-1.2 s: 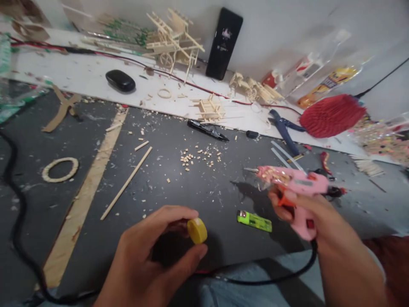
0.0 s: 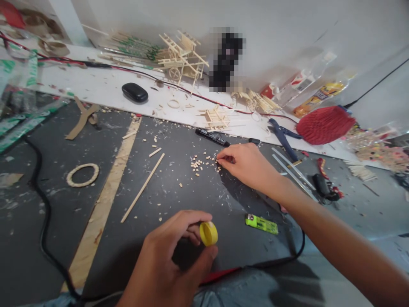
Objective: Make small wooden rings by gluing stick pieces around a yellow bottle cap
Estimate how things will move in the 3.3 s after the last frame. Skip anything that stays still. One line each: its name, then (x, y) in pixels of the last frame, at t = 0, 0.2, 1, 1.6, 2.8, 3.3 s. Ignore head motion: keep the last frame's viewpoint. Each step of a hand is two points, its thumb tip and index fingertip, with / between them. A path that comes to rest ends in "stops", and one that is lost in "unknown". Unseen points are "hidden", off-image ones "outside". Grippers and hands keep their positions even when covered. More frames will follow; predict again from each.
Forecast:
left hand: (204, 240)/(211, 220) (204, 242)/(211, 223) (203, 240)/(211, 231) (201, 238)/(211, 238) (201, 237)/(215, 233) (198, 244)/(211, 233)

